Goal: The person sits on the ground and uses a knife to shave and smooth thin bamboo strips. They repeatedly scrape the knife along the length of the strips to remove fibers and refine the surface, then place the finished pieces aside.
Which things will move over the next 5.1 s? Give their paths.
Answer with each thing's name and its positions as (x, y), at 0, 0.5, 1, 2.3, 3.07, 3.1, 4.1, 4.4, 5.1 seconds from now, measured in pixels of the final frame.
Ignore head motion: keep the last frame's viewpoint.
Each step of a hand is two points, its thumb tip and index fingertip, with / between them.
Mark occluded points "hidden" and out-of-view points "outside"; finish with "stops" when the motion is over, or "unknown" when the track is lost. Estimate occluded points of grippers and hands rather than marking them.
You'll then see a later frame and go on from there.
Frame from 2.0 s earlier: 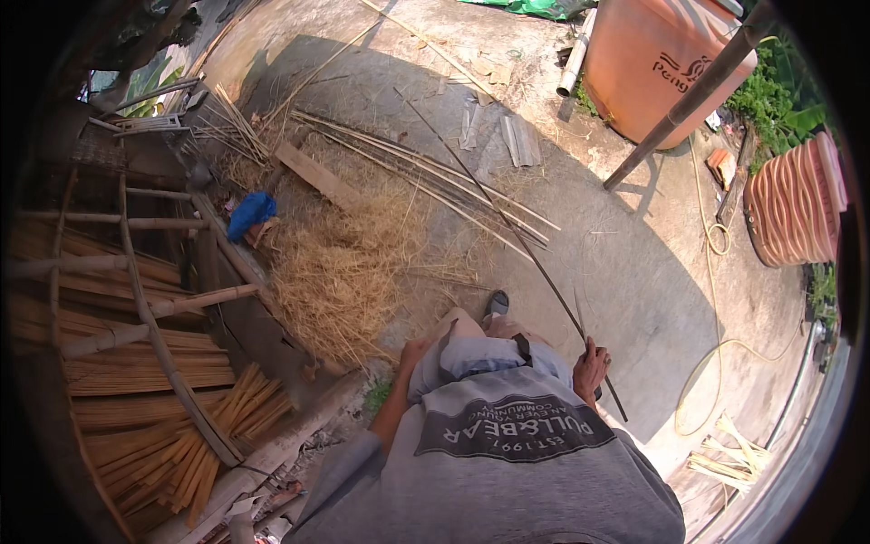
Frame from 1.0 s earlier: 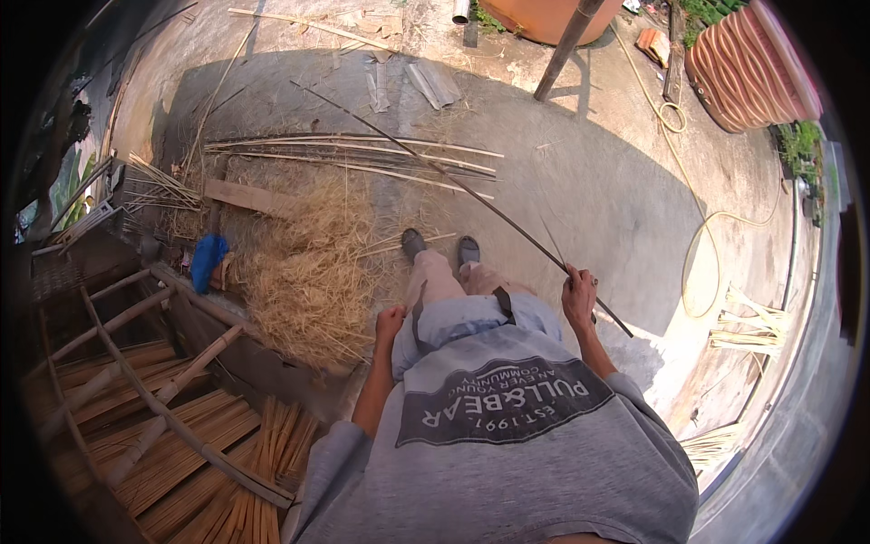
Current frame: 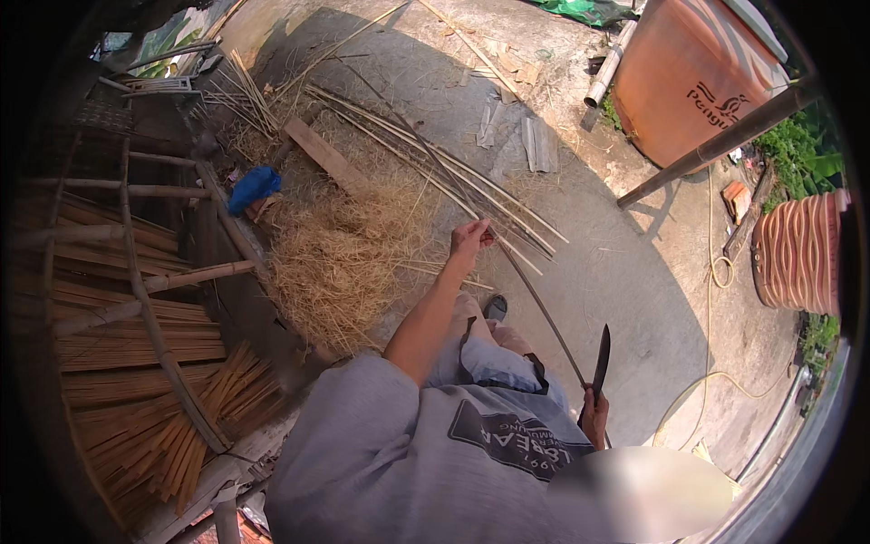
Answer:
large knife with black handle: (600, 374) (562, 312) (435, 224) (575, 323) (537, 349) (537, 353) (549, 277) (529, 252) (509, 303)
dark thin bamboo strip: (469, 207) (414, 201) (354, 167) (498, 229) stops
bamboo strip with pale and dark sides: (419, 170) (419, 170) (419, 170) (419, 170) (419, 170) (419, 170) (419, 170) (419, 170) (436, 221)
left hand: (482, 219)/(489, 226) (447, 279)/(444, 285) (364, 406)/(369, 409) (422, 358)/(410, 373) (498, 432)/(498, 434) (503, 433)/(503, 435) (516, 381)/(506, 381) (495, 367)/(487, 365) (477, 336)/(471, 335)
right hand: (588, 390)/(583, 387) (557, 328)/(551, 329) (428, 234)/(429, 234) (561, 324)/(565, 332) (542, 372)/(554, 363) (544, 376)/(556, 366) (546, 292)/(544, 285) (526, 263)/(528, 254) (504, 310)/(504, 311)

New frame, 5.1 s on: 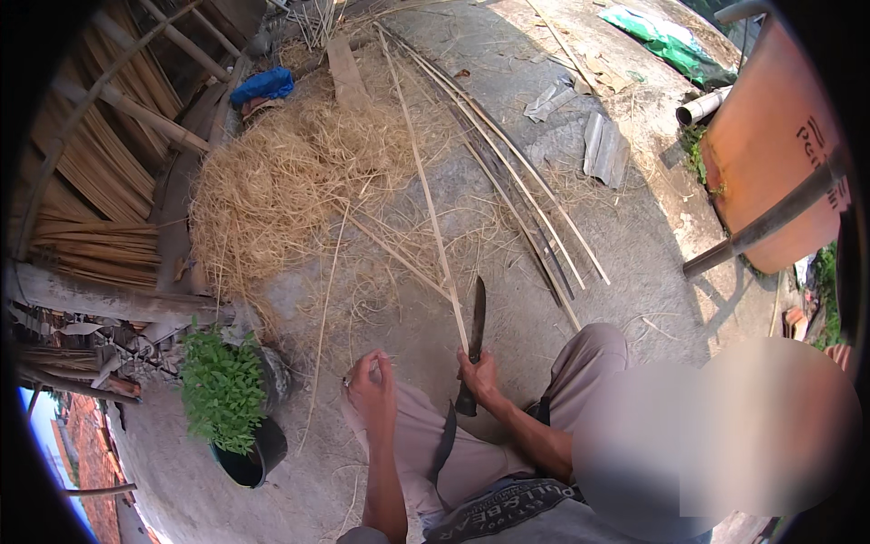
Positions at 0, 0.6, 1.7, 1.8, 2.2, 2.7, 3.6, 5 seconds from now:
large knife with black handle: (476, 340) (488, 333) (487, 289) (484, 296) (422, 354) (432, 295) (449, 291) (412, 359)
bamboo strip with pale and dark sides: (427, 190) (404, 185) (419, 257) (422, 269) (427, 270) (414, 277) (420, 296) (404, 362)
left hand: (386, 360)/(377, 354) (423, 243)/(433, 240) (387, 370)/(393, 367) (392, 377)/(398, 377) (404, 368)/(415, 374) (375, 436)/(385, 439) (386, 464)/(385, 464) (379, 446)/(374, 433)
right hand: (460, 347)/(461, 351) (467, 348)/(466, 332) (483, 312)/(497, 315) (477, 317)/(488, 320) (456, 369)/(463, 354) (461, 317)/(468, 306) (475, 311)/(483, 304) (443, 363)/(446, 354)

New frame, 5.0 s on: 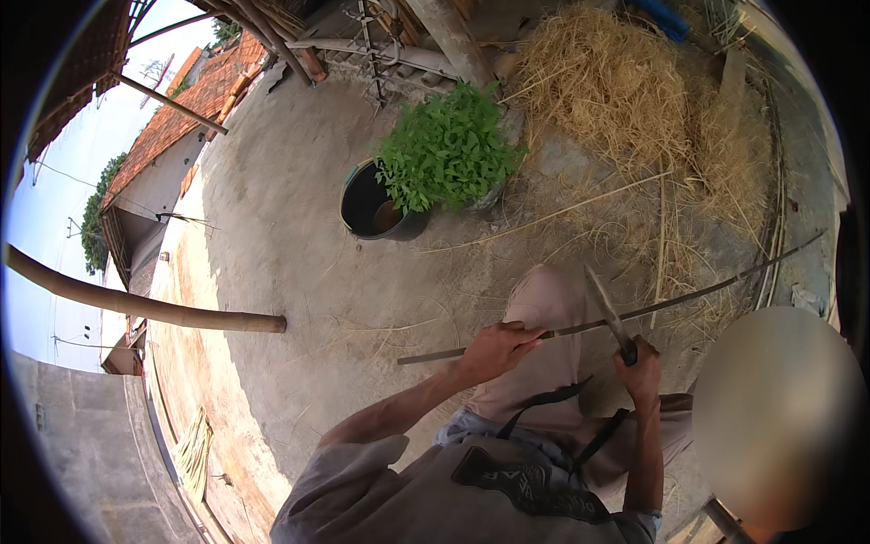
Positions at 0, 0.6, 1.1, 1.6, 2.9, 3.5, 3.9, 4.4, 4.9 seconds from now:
large knife with black handle: (612, 320) (621, 332) (567, 347) (672, 316) (616, 334) (595, 314) (601, 327) (619, 324) (702, 323)
bamboo strip with pale and dark sides: (618, 318) (659, 287) (633, 293) (641, 303) (629, 333) (608, 322) (622, 326) (637, 318) (646, 337)
left hand: (537, 343)/(543, 330) (524, 339)/(518, 335) (532, 333)/(516, 337) (498, 351)/(487, 356) (604, 347)/(602, 337) (582, 336)/(578, 329) (589, 340)/(586, 334) (603, 335)/(597, 331) (612, 351)/(607, 344)
right hand: (623, 349)/(632, 348) (603, 353)/(601, 366) (581, 386)/(594, 379) (663, 352)/(670, 355) (613, 364)/(623, 368) (588, 349)/(603, 350) (594, 356)/(607, 357) (612, 354)/(622, 359) (679, 345)/(680, 353)

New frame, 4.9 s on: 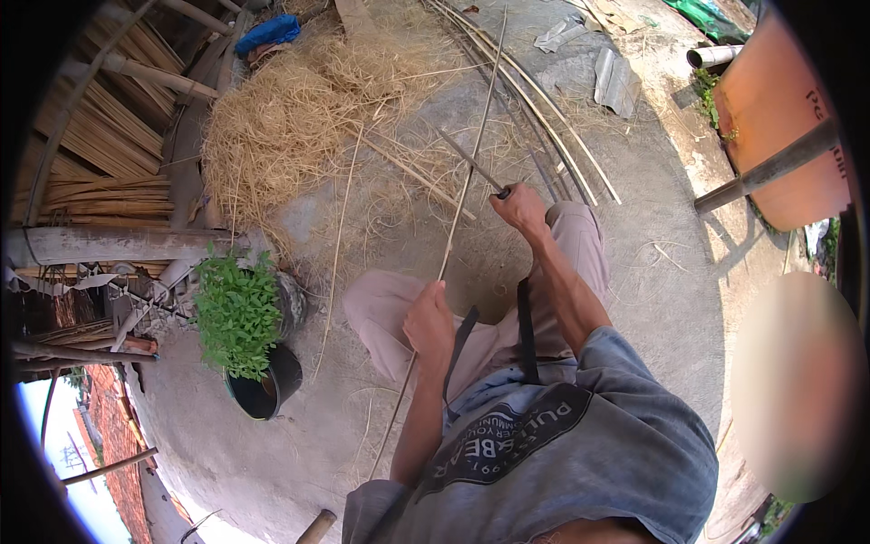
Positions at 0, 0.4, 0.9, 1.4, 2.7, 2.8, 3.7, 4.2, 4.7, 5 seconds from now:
large knife with black handle: (481, 171) (463, 172) (490, 163) (457, 181) (473, 158) (526, 118) (520, 164) (525, 112) (470, 194) (568, 117)
bamboo strip with pale and dark sides: (449, 245) (427, 270) (444, 283) (446, 211) (440, 235) (448, 248) (468, 219) (467, 232) (445, 229) (483, 261)
left hand: (440, 286)/(436, 286) (407, 348)/(406, 346) (390, 402)/(389, 398) (449, 247)/(440, 232) (416, 348)/(411, 329) (407, 382)/(402, 362) (434, 311)/(440, 329) (436, 323)/(435, 330) (441, 266)/(453, 267) (419, 374)/(429, 374)
right hand: (488, 206)/(500, 205) (485, 188)/(497, 187) (511, 175)/(523, 169) (488, 204)/(497, 203) (496, 178)/(503, 171) (540, 146)/(549, 145) (539, 191)/(551, 194) (546, 147)/(557, 150) (502, 213)/(509, 206) (560, 140)/(563, 150)

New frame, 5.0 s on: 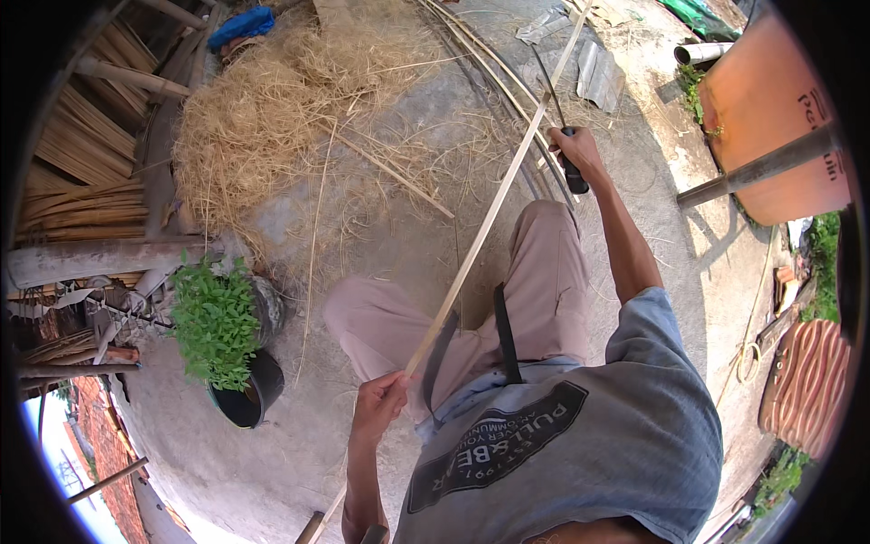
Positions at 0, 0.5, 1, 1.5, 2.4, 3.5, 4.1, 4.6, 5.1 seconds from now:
large knife with black handle: (559, 112) (501, 166) (518, 134) (567, 81) (451, 212) (589, 150) (625, 217) (625, 218) (647, 224)
bamboo strip with pale and dark sides: (469, 261) (460, 269) (423, 297) (407, 344) (421, 253) (467, 275) (507, 276) (505, 296) (448, 324)
left hand: (406, 379)/(416, 377) (448, 274)/(461, 269) (434, 262)/(434, 258) (395, 372)/(393, 361) (408, 282)/(404, 288) (403, 356)/(397, 337) (517, 279)/(513, 261) (498, 302)/(502, 300) (381, 368)/(389, 370)
right hand: (549, 135)/(551, 145) (492, 193)/(478, 187) (522, 152)/(532, 159) (576, 104)/(585, 106) (485, 223)/(494, 214) (583, 133)/(565, 143) (611, 221)/(614, 236) (616, 249)/(621, 251) (630, 237)/(633, 250)

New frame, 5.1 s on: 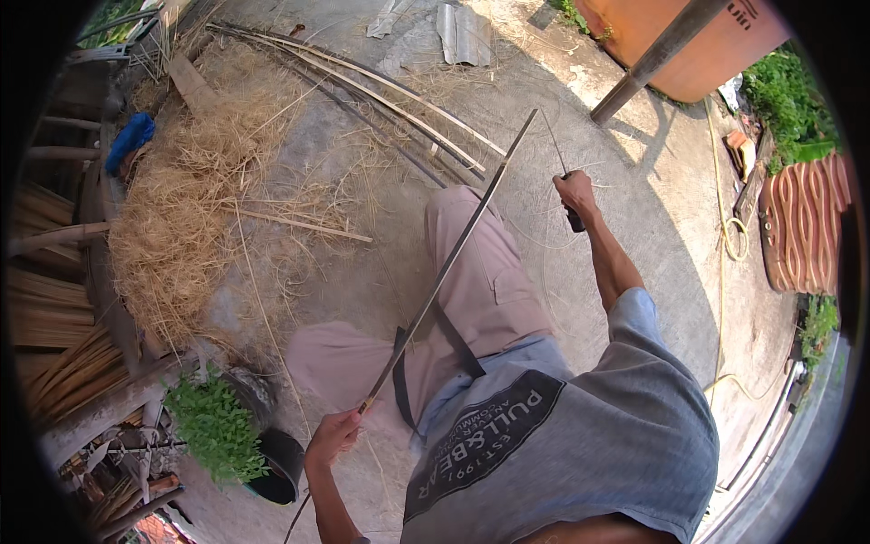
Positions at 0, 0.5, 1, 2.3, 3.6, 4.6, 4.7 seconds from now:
large knife with black handle: (560, 160) (523, 164) (545, 164) (521, 169) (485, 230) (491, 175) (495, 182)
bamboo strip with pale and dark sides: (401, 350) (386, 341) (385, 340) (425, 317) (414, 319) (394, 334) (392, 335)
left hand: (357, 415)/(369, 412) (341, 410)/(343, 403) (334, 415)/(332, 407) (427, 320)/(423, 306) (417, 306)/(426, 324) (406, 329)/(395, 320) (405, 329)/(396, 321)
right hand: (548, 181)/(557, 192) (536, 192)/(553, 190) (563, 194)/(573, 194) (540, 197)/(548, 196) (516, 223)/(524, 219) (510, 199)/(523, 197) (528, 197)/(539, 196)

